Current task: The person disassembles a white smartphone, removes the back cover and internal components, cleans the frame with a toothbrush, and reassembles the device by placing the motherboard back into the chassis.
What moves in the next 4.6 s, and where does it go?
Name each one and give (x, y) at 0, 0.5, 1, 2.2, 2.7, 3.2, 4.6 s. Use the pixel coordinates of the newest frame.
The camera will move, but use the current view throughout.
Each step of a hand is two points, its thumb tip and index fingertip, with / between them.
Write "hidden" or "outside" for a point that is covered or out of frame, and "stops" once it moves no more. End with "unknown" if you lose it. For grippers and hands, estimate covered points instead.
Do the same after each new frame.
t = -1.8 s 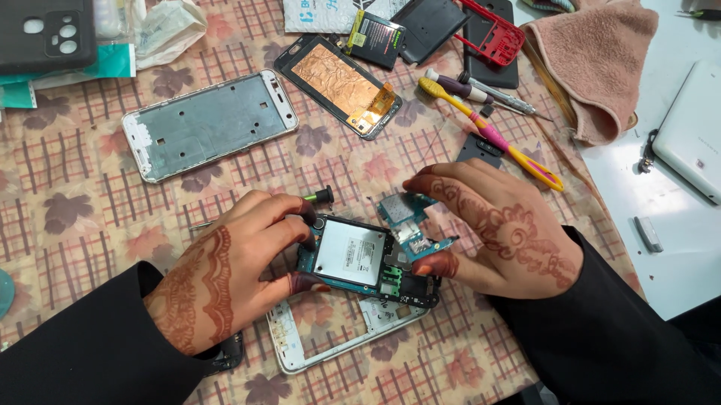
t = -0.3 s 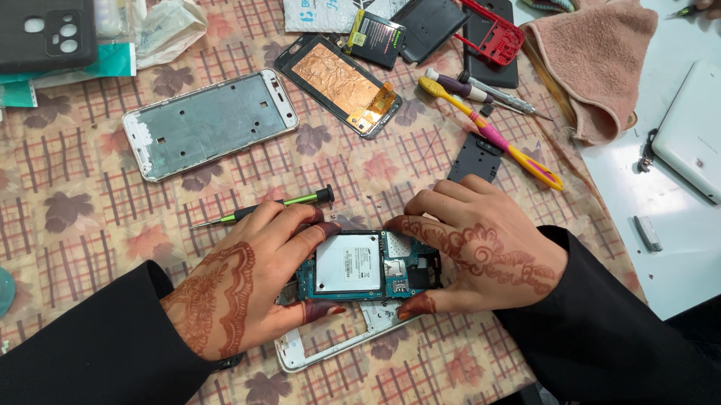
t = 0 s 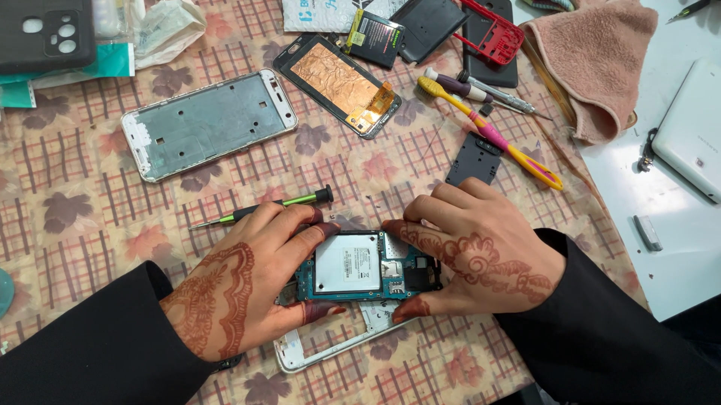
teal motherboard: (394, 270) (396, 271) (395, 271) (400, 264) (407, 246) (400, 238) (387, 248)
black phone chassis with silver plate: (363, 266) (364, 267) (363, 268) (365, 269) (368, 254) (363, 242) (349, 256)
left hand: (327, 313)/(316, 230) (322, 310)/(318, 228) (319, 309)/(321, 228) (311, 310)/(325, 231) (310, 248)/(312, 229) (300, 239)/(293, 219) (275, 258)/(272, 237)
right hand: (405, 327)/(388, 227) (404, 246)/(396, 219) (399, 250)/(395, 233) (406, 278)/(393, 219) (416, 253)/(416, 196) (422, 212)/(406, 193) (420, 220)/(398, 213)

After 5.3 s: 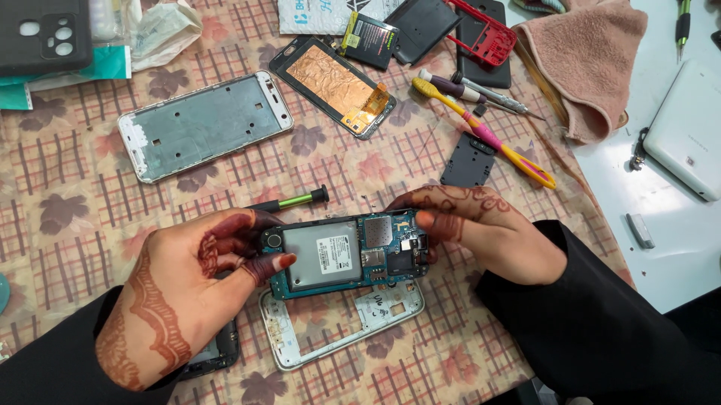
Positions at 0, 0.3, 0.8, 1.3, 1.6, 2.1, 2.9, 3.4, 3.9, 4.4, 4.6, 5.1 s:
teal motherboard: (383, 246) (379, 244) hidden hidden hidden (388, 249) hidden hidden hidden hidden hidden (407, 247)
black phone chassis with silver plate: (345, 254) (341, 251) (342, 273) (338, 291) (350, 260) (346, 258) (348, 242) (345, 273) (343, 302) (338, 263) (353, 258) (369, 254)
left hand: (278, 260)/(270, 220) (286, 259)/(273, 238) (255, 330)/(266, 304) (264, 351)/(264, 342) (260, 315)/(252, 292) (244, 290)/(252, 263) (271, 303)/(253, 300) (251, 367)/(271, 333) (285, 381)/(295, 346) (237, 359)/(240, 306) (248, 314)/(264, 266) (281, 273)/(280, 241)
right hand: (425, 220)/(397, 211) (422, 231)/(397, 214) (436, 256)/(405, 249) (428, 268)/(410, 267) (465, 240)/(442, 228) (438, 240)/(424, 221) (432, 249)/(436, 249) (436, 266)/(433, 269) (429, 306)/(422, 291) (430, 257)/(433, 242) (442, 241)/(453, 224) (448, 217)/(437, 195)

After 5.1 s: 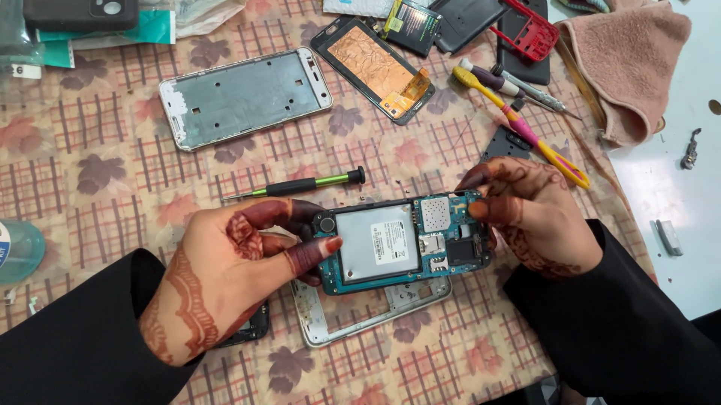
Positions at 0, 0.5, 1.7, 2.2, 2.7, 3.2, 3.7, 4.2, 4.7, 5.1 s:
teal motherboard: (439, 236) (464, 190) (478, 187) (449, 222) hidden hidden hidden hidden hidden hidden
black phone chassis with silver plate: (400, 241) (424, 184) (437, 178) (407, 220) (387, 254) (375, 261) (377, 273) (372, 270) (383, 265) (380, 273)
white phone housing frame with cutouts: (370, 304) (374, 285) (375, 281) (381, 288) (381, 288) (381, 288) (381, 288) (381, 288) (381, 288) (393, 274)
left hand: (316, 253)/(312, 221) (316, 355)/(332, 243) (320, 347)/(323, 241) (325, 306)/(287, 193) (276, 314)/(293, 271) (284, 338)/(301, 300) (307, 365)/(308, 339) (333, 358)/(326, 318) (315, 341)/(334, 294) (329, 320)/(332, 231)
right hand: (482, 209)/(470, 188) (519, 169)/(501, 149) (528, 165)/(515, 144) (505, 213)/(507, 189) (463, 251)/(475, 233) (458, 269)/(459, 247) (461, 282)/(463, 272) (468, 280)/(447, 267) (460, 294)/(438, 255) (442, 299)/(415, 228)

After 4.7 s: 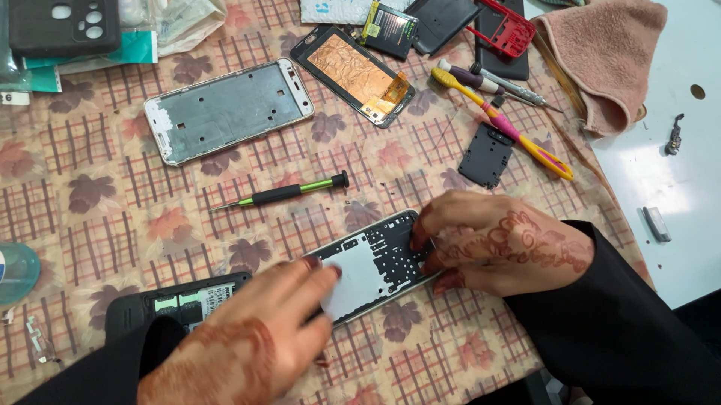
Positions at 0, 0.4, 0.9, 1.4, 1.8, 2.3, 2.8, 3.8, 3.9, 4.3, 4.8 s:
black phone chassis with silver plate: (366, 267) (365, 275) (368, 279) (368, 280) (371, 288) (368, 284) (370, 291) (372, 288) (373, 284) (374, 282) (374, 297)
white phone housing frame with cutouts: (365, 271) (365, 275) (368, 275) (369, 277) (371, 282) (367, 279) (370, 285) (374, 287) (375, 284) (376, 282) (404, 298)
left hand: (306, 346)/(323, 298) (318, 325)/(318, 236) (337, 303)/(336, 259) (343, 301)/(340, 253) (355, 331)/(349, 288) (351, 323)/(350, 283) (355, 329)/(353, 302) (350, 310)/(332, 240) (356, 313)/(333, 245) (354, 323)/(340, 242) (340, 332)/(358, 292)
right hand: (444, 291)/(419, 254) (427, 298)/(395, 229) (410, 276)/(400, 241) (419, 273)/(406, 246) (419, 277)/(412, 250) (410, 293)/(393, 237) (416, 287)/(409, 252) (414, 263)/(410, 218) (444, 200)/(448, 170) (551, 105)/(549, 84) (577, 86)/(574, 78)

